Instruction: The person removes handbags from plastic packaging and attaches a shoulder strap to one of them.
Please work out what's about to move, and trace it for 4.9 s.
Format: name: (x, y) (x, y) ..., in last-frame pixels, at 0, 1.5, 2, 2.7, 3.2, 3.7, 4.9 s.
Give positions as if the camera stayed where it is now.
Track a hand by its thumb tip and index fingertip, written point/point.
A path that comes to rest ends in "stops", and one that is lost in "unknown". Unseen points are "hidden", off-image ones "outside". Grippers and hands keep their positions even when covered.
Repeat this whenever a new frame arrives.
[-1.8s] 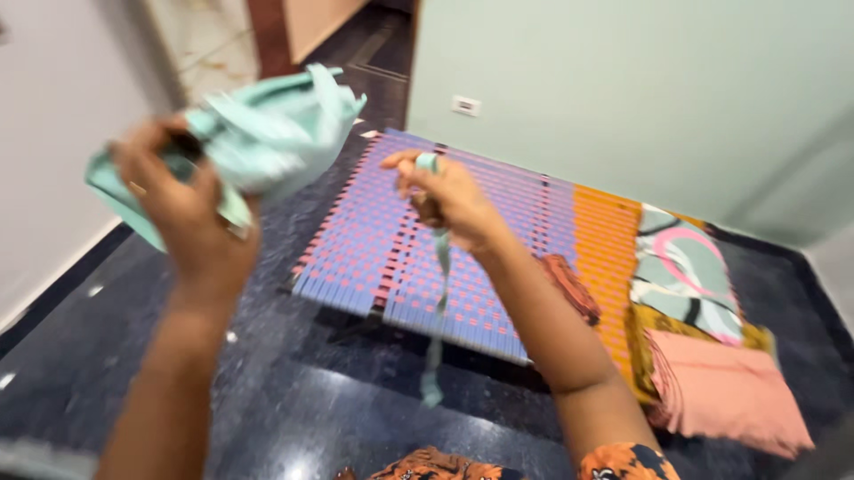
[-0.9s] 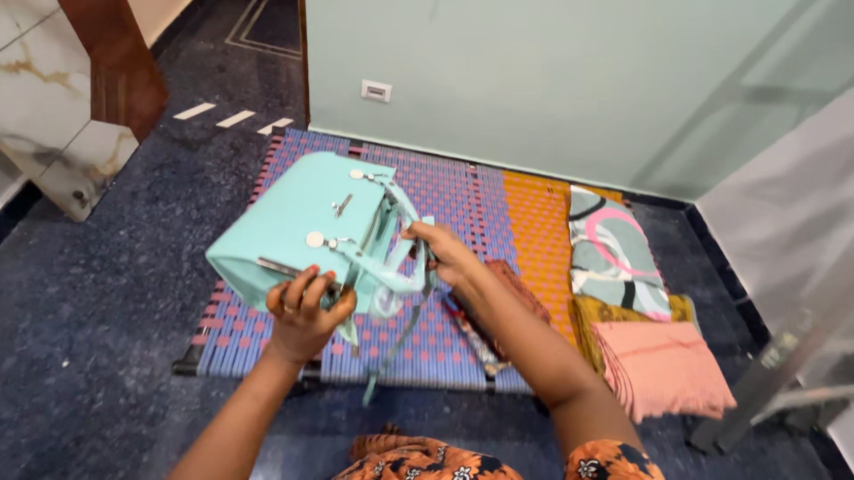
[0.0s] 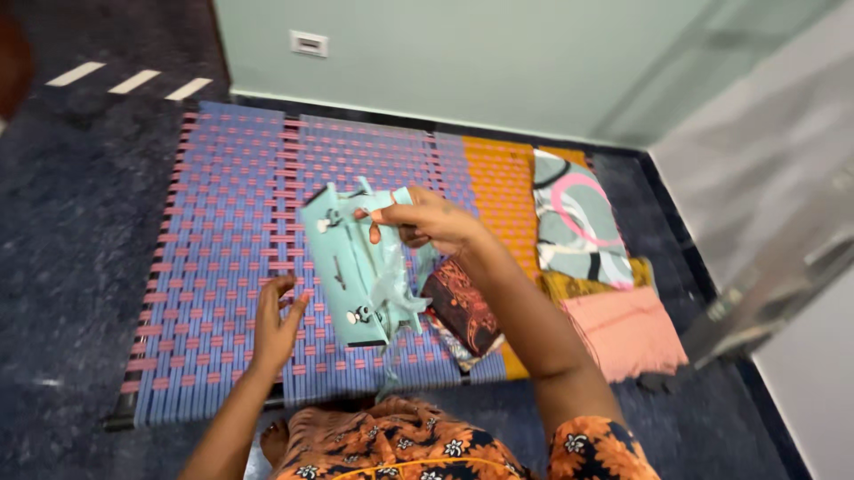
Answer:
mint green handbag: (358, 269) (360, 240) (340, 254) (348, 263) (336, 317) (286, 364) (302, 369)
mint green shoulder strap: (424, 267) (457, 169) (417, 208) (407, 208) (366, 328) (396, 362) (388, 377)
left hand: (307, 297)/(293, 277) (317, 268)/(346, 253) (279, 253)/(322, 239) (300, 258)/(334, 261) (327, 277)/(348, 292) (310, 364)/(284, 341) (306, 350)/(292, 338)
right hand: (381, 213)/(362, 215) (414, 115)/(415, 113) (373, 156)/(384, 122) (378, 154)/(372, 139) (342, 288)/(335, 279) (413, 313)/(410, 309) (411, 328)/(409, 323)

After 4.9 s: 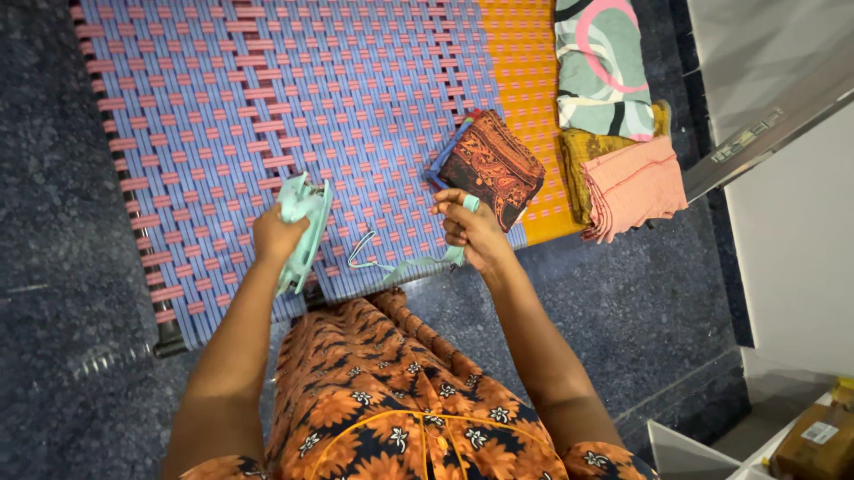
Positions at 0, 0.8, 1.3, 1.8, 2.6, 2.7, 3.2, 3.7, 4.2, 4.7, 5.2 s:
mint green handbag: (302, 232) (306, 195) (289, 258) stops
mint green shoulder strap: (424, 261) (462, 224) (516, 196) (426, 226) (336, 332) (340, 336) (369, 315) (366, 304) (424, 239) (404, 221) (407, 221)
left hand: (307, 219)/(286, 204) (308, 205)/(278, 177) (402, 288)/(398, 275) (300, 342)/(297, 339) (318, 342)/(303, 327) (318, 349)/(301, 336) (234, 369)/(243, 378) (248, 385)/(256, 388) (310, 364)/(309, 360) (324, 393)/(324, 385) (333, 388)/(331, 379)
right hand: (445, 206)/(441, 199) (518, 155)/(512, 135) (750, 43)/(723, 39) (628, 29)/(604, 38) (367, 360)/(352, 345) (367, 354)/(357, 344) (445, 275)/(443, 275) (470, 237)/(468, 232) (427, 232)/(430, 225) (424, 200)/(425, 187) (420, 194)/(426, 183)

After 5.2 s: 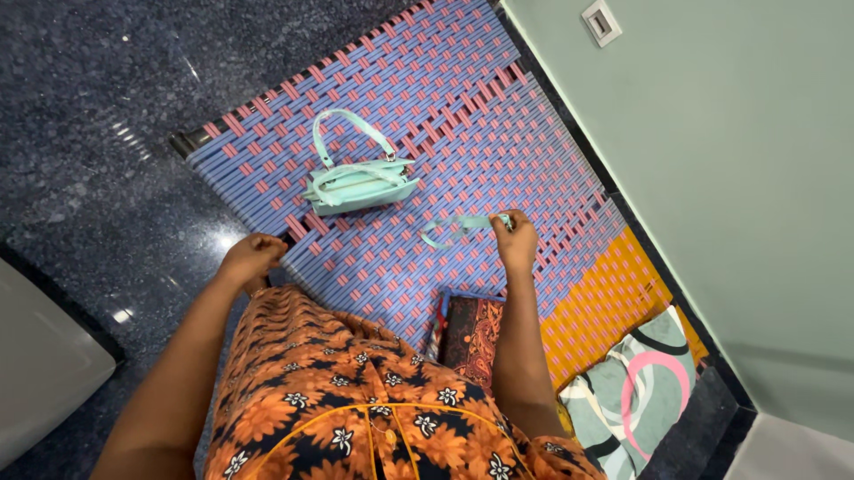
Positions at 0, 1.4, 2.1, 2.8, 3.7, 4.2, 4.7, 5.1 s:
mint green shoulder strap: (463, 225) (381, 255) (302, 195) (143, 116) (186, 89) (170, 130) (173, 123) (178, 143)
left hand: (289, 240)/(291, 239) (347, 277)/(351, 224) (195, 246)/(165, 197) unknown
right hand: (492, 217)/(499, 220) (409, 256)/(408, 251) (457, 107)/(431, 127) outside/(269, 4) outside outside/(237, 1) outside/(227, 12) outside/(229, 8)

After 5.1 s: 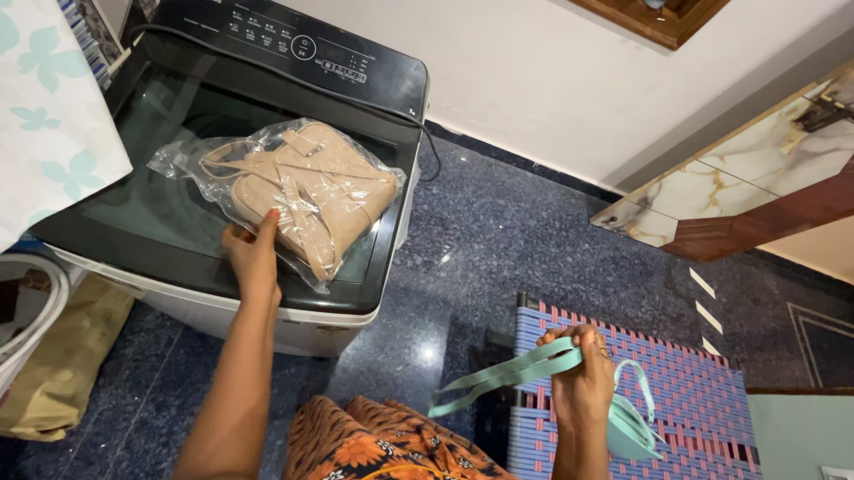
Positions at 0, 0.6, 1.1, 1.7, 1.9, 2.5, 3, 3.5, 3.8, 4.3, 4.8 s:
mint green shoulder strap: (510, 373) (554, 419) outside outside outside outside outside outside outside outside (622, 475)
beige handbag in clear plastic: (314, 191) (347, 220) (500, 295) (557, 390) (565, 403) (568, 378) (578, 371) (577, 369) (576, 367) (560, 335) (559, 334)
left hand: (272, 214)/(235, 217) (331, 238)/(300, 214) (467, 318)/(462, 278) (527, 407)/(527, 357) (539, 414)/(538, 365) (539, 373)/(546, 348) (548, 350)/(550, 346) (549, 338)/(556, 350) (548, 332)/(558, 349) (530, 310)/(543, 327) (529, 309)/(541, 325)
right hand: (595, 333)/(575, 339) (650, 400)/(631, 407) outside outside outside outside outside outside outside outside outside

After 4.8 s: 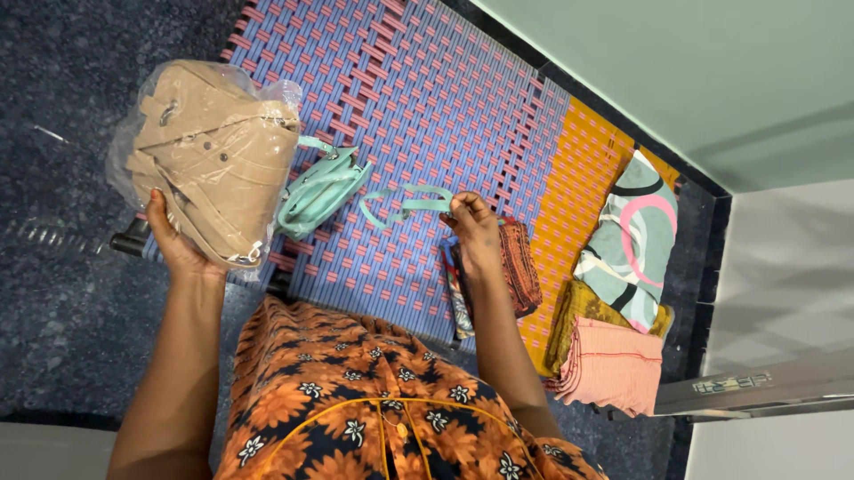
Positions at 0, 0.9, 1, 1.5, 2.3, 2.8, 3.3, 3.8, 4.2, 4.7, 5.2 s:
mint green shoulder strap: (404, 204) (399, 212) (399, 209) (393, 219) (398, 208) (399, 212) (396, 212) (399, 217) (396, 216) (410, 212) (379, 200)
beige handbag in clear plastic: (216, 160) (228, 167) (228, 167) (233, 168) (220, 171) (221, 171) (226, 174) (258, 175) (263, 177) (199, 158) (198, 168)
left hand: (151, 194)/(185, 168) (164, 196)/(199, 172) (165, 197)/(202, 174) (169, 195)/(206, 171) (157, 201)/(193, 178) (155, 203)/(194, 179) (166, 203)/(193, 187) (229, 207)/(183, 179) (240, 208)/(194, 175) (171, 199)/(133, 180) (166, 206)/(157, 195)
right hand: (456, 201)/(454, 201) (445, 209)/(449, 203) (444, 209)/(448, 203) (439, 209)/(442, 203) (444, 198)/(446, 195) (440, 201)/(443, 198) (440, 203)/(442, 199) (438, 207)/(441, 203) (439, 208)/(442, 204) (454, 202)/(456, 198) (434, 213)/(436, 197)

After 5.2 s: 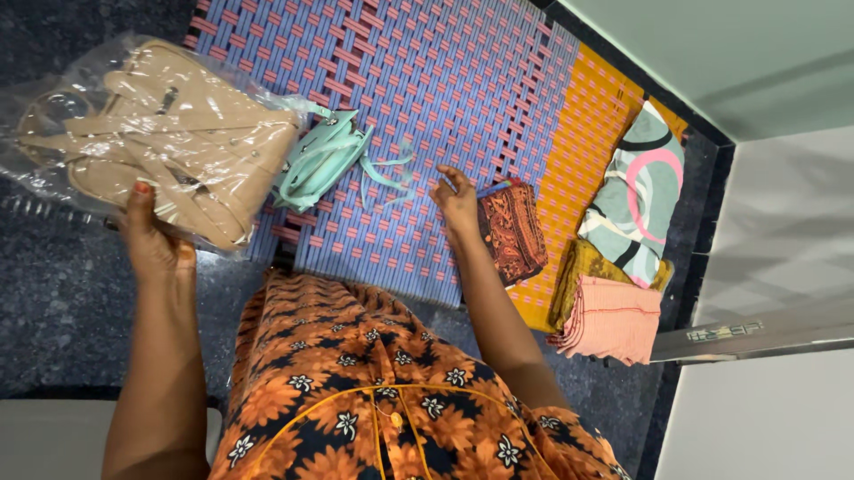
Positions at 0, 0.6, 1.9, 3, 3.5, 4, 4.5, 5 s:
mint green handbag: (322, 160) (322, 160) (322, 160) (341, 101) (337, 142) (348, 139) (355, 152) (355, 152)
beige handbag in clear plastic: (180, 141) (330, 143) (393, 254) (391, 233) (404, 230) (409, 222) (400, 226) (408, 219)
left hand: (148, 186)/(138, 172) (303, 178)/(275, 130) (382, 251)/(361, 226) (292, 181)/(285, 146) (300, 202)/(296, 168) (324, 189)/(326, 168) (364, 204)/(354, 188) (382, 231)/(378, 188)
right hand: (438, 185)/(440, 167) (403, 164)/(427, 123) (422, 258)/(418, 240) (404, 244)/(420, 223) (415, 241)/(428, 230) (432, 249)/(436, 237) (432, 248)/(433, 235) (466, 229)/(468, 207)

